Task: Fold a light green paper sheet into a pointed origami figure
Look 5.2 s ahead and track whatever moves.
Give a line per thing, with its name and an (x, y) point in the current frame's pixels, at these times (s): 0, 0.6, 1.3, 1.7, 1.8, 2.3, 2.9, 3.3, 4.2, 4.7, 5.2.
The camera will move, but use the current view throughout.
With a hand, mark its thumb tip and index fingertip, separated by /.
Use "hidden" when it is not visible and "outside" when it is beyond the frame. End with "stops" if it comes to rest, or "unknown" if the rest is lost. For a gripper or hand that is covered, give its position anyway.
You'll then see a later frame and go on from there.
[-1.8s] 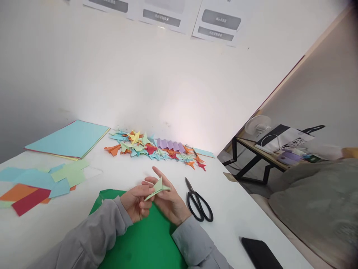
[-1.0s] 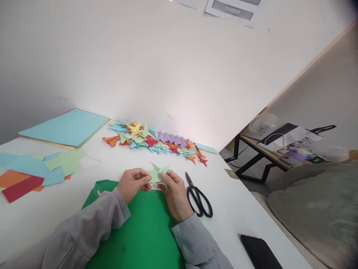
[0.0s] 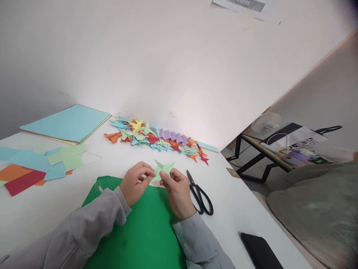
light green origami figure: (163, 171) (161, 171) (162, 173) (166, 170) (164, 169) (160, 174) (163, 176) (161, 175) (160, 176) (156, 177) (156, 176)
left hand: (152, 176)/(156, 178) (152, 178)/(155, 183) (139, 165)/(140, 170) (139, 169)/(143, 164) (152, 180)/(156, 169) (155, 181)/(161, 179) (159, 180)/(157, 179) (161, 175)/(153, 179) (160, 175)/(149, 177) (159, 175)/(146, 177) (158, 174)/(146, 175)
right hand: (160, 173)/(162, 172) (157, 175)/(157, 173) (160, 176)/(159, 178) (162, 172)/(163, 176) (162, 172)/(164, 178) (158, 174)/(159, 177) (160, 177)/(160, 178) (158, 178)/(161, 162) (159, 179)/(161, 161) (157, 179)/(154, 177) (157, 181)/(155, 177)

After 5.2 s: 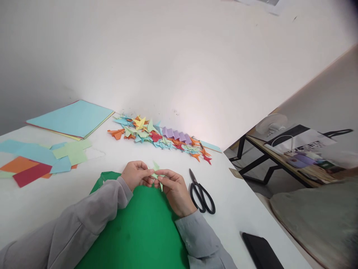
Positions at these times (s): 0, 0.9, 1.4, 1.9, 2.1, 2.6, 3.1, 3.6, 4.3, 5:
left hand: (159, 170)/(148, 171) (159, 169)/(148, 170) (160, 172)/(149, 166) (160, 172)/(149, 166) (160, 172)/(149, 167) (161, 176)/(150, 168) (158, 173)/(153, 168) (161, 177)/(153, 169) (159, 175)/(154, 167) (156, 174)/(155, 167)
right hand: (158, 177)/(156, 173) (157, 177)/(156, 173) (157, 177)/(156, 173) (156, 177)/(154, 173) (156, 177)/(155, 173) (155, 177)/(155, 173) (158, 176)/(158, 170) (156, 177)/(159, 169) (159, 178)/(161, 169) (161, 175)/(163, 169)

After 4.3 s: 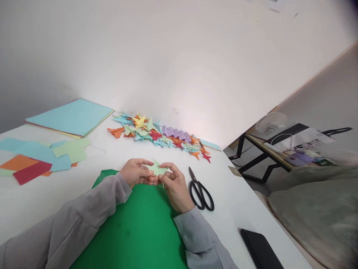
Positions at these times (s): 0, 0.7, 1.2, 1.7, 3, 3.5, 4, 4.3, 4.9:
left hand: (158, 173)/(154, 165) (156, 172)/(154, 164) (157, 170)/(152, 163) (158, 177)/(152, 174) (157, 175)/(156, 174) (156, 178)/(154, 177) (157, 174)/(152, 172) (158, 174)/(152, 172) (159, 173)/(149, 169)

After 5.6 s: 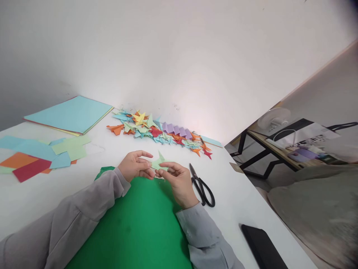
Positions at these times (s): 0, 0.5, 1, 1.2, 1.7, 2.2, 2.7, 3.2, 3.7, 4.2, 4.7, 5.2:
left hand: (158, 165)/(152, 158) (158, 164)/(152, 159) (161, 171)/(153, 163) (161, 171)/(152, 163) (159, 170)/(151, 162) (159, 168)/(151, 161) (161, 174)/(153, 165) (158, 172)/(157, 163) (159, 164)/(156, 162) (161, 172)/(157, 166) (161, 172)/(157, 165) (154, 163)/(150, 159)
right hand: (158, 170)/(160, 165) (157, 170)/(159, 165) (156, 171)/(158, 166) (158, 170)/(158, 166) (158, 170)/(157, 165) (159, 171)/(156, 165) (156, 173)/(155, 168) (163, 171)/(163, 165) (163, 169)/(162, 164) (158, 170)/(155, 164) (161, 168)/(158, 161) (168, 165)/(169, 157)

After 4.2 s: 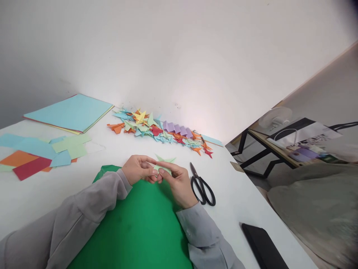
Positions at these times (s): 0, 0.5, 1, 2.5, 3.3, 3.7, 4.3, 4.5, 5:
light green origami figure: (163, 161) (161, 165) (159, 157) (161, 164) (157, 164) (160, 164) (159, 161) (158, 162) (156, 160)
left hand: (163, 172)/(158, 165) (162, 171)/(158, 164) (155, 162)/(150, 158) (169, 174)/(163, 180) (159, 163)/(153, 148) (158, 176)/(162, 167) (159, 169)/(159, 172) (160, 170)/(159, 171) (159, 170)/(162, 162)
right hand: (159, 169)/(156, 163) (162, 167)/(158, 160) (169, 164)/(170, 156) (166, 162)/(168, 174) (161, 167)/(161, 173) (162, 168)/(163, 173) (160, 170)/(161, 173) (160, 170)/(164, 169) (156, 171)/(159, 169)

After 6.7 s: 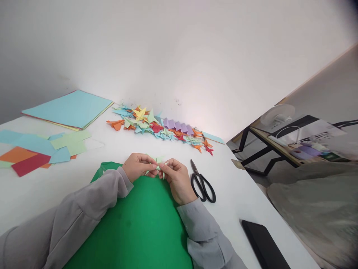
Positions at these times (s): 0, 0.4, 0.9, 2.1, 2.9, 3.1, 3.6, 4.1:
right hand: (159, 164)/(165, 168) (158, 164)/(165, 168) (158, 164)/(165, 168) (159, 163)/(165, 167) (157, 162)/(158, 172) (159, 161)/(159, 172) (158, 163)/(159, 174) (166, 159)/(162, 172)

